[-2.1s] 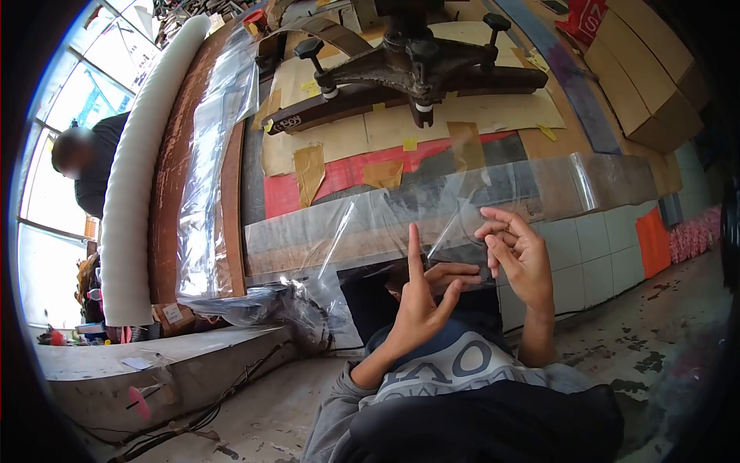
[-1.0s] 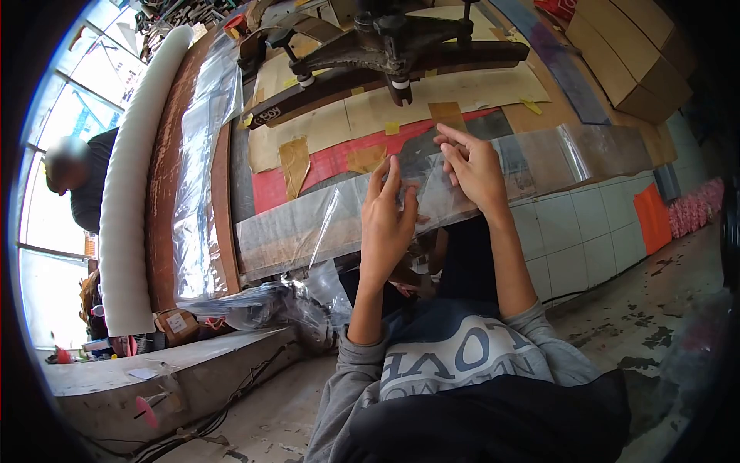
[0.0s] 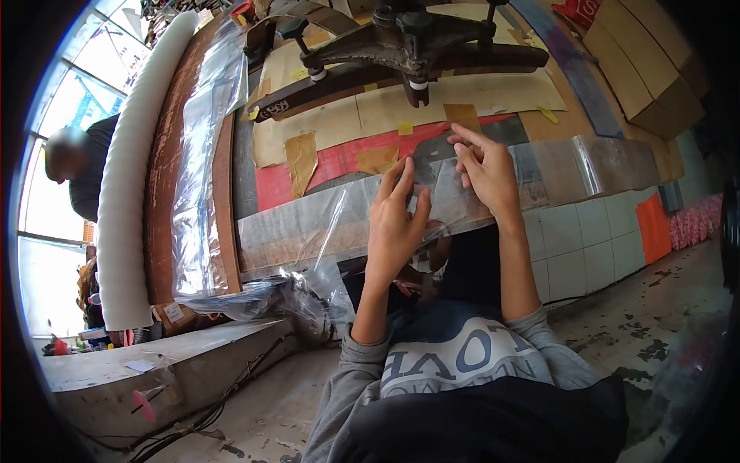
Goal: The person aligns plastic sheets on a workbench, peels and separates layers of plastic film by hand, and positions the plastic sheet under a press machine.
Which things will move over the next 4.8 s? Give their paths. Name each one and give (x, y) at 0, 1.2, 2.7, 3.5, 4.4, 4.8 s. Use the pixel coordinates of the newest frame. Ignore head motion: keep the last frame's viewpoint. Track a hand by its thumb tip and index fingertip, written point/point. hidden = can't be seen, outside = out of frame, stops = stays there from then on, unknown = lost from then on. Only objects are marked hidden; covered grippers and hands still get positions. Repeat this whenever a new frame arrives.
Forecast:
clear plastic sheet: (439, 194) (436, 188) (437, 181) stops
left hand: (425, 191)/(411, 160) (419, 186)/(407, 156) (426, 194)/(415, 161) (427, 193)/(417, 160) (426, 195)/(416, 161) (428, 194)/(427, 168)
right hand: (456, 146)/(453, 125) (455, 143)/(454, 132) (457, 144)/(451, 134) (456, 145)/(450, 135) (456, 144)/(450, 133) (455, 149)/(447, 142)

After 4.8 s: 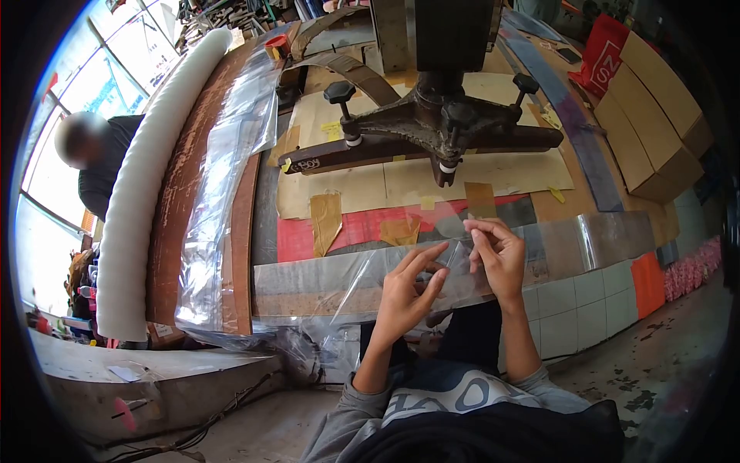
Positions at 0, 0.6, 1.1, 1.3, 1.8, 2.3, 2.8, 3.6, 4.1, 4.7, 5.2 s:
clear plastic sheet: (456, 257) (459, 260) (459, 260) (460, 260) (455, 261) (446, 269) (449, 269) (454, 267) stops
left hand: (445, 271)/(447, 247) (440, 301)/(451, 305) (439, 297)/(451, 298) (432, 287)/(445, 281) (426, 260)/(430, 236) (422, 248)/(433, 229) (426, 242)/(432, 228) (430, 237)/(429, 223) (430, 216)/(425, 191) (428, 210)/(426, 183) (430, 211)/(423, 181)
right hand: (473, 231)/(467, 223) (477, 204)/(477, 177) (468, 216)/(464, 202) (470, 232)/(470, 215) (465, 227)/(468, 207) (463, 258)/(470, 234) (475, 255)/(477, 245) (484, 244)/(482, 237) (483, 236)/(482, 226) (483, 233)/(481, 222) (482, 229)/(481, 218)

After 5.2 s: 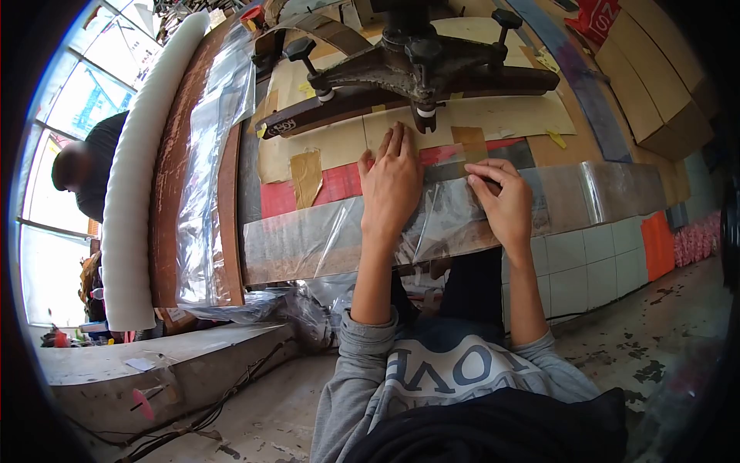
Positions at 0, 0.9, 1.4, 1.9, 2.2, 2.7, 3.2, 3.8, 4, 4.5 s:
left hand: (415, 160)/(405, 129) (413, 158)/(406, 125) (412, 158)/(407, 125) (412, 158)/(406, 124) (413, 158)/(406, 124) (413, 169)/(396, 139) (417, 222)/(413, 191) (422, 222)/(419, 190) (423, 223)/(420, 191) unknown
right hand: (472, 176)/(470, 164) (471, 176)/(468, 164) (470, 176)/(468, 165) (471, 173)/(469, 163) (471, 174)/(468, 163) (471, 174)/(468, 163) (470, 175)/(468, 165) (474, 173)/(470, 162) (473, 173)/(470, 159) (447, 160)/(452, 131)

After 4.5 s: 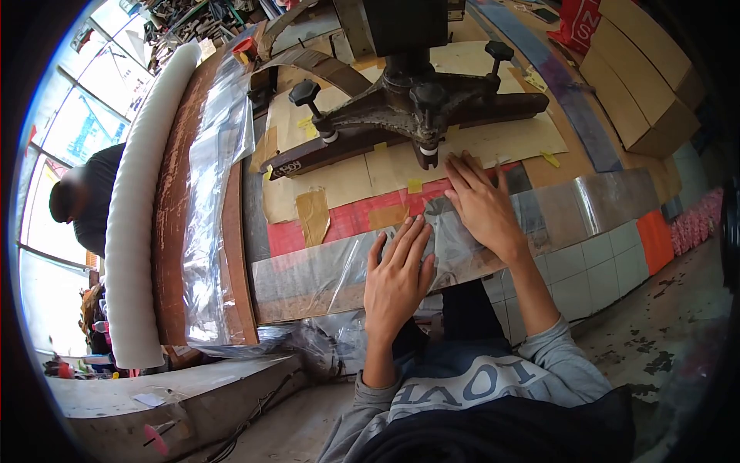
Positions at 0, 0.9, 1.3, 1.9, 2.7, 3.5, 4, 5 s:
right hand: (449, 192)/(452, 163) (451, 193)/(452, 160) (453, 192)/(452, 160) (454, 197)/(455, 167) (465, 219)/(464, 188) (461, 201)/(459, 173) (458, 191)/(459, 164) (455, 186)/(458, 161)

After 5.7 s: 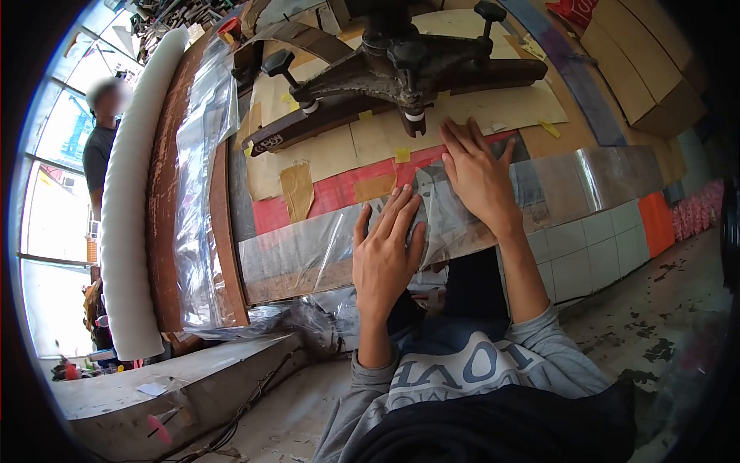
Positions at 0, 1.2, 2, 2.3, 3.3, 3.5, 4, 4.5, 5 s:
right hand: (447, 155)/(447, 127) (447, 154)/(447, 127) (449, 158)/(452, 131) (465, 189)/(462, 179) (464, 192)/(461, 186) (463, 192)/(461, 186) (483, 177)/(478, 170) (472, 186)/(479, 143) (473, 209)/(465, 169)

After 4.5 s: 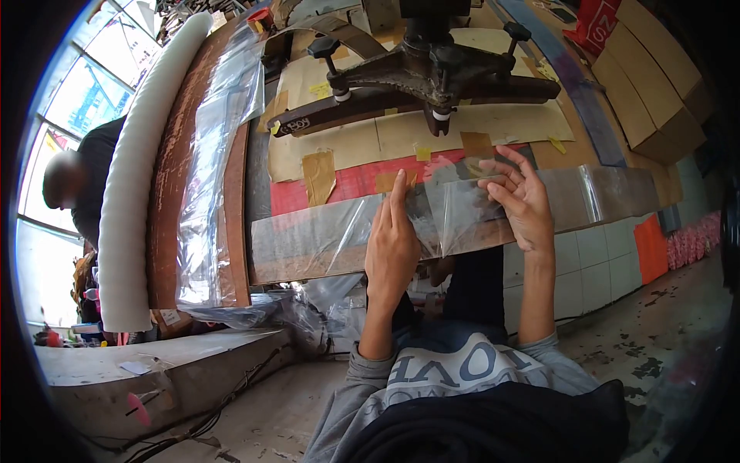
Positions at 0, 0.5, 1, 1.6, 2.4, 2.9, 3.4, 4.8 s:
clear plastic sheet: (451, 211) (453, 210) (453, 213) (465, 228) (469, 226) (423, 227) (416, 229) (489, 214)
left hand: (404, 213)/(400, 174) (412, 219)/(421, 180) (412, 221)/(427, 192) (418, 221)/(441, 195) (423, 218)/(435, 193) (384, 277)/(404, 258) (367, 287)/(380, 272) (436, 227)/(437, 186)
right hand: (488, 185)/(495, 149) (486, 208)/(481, 171) (501, 244)/(481, 218) (513, 262)/(504, 233) (580, 250)/(576, 241) (457, 263)/(449, 241) (457, 256)/(451, 237) (647, 198)/(639, 186)

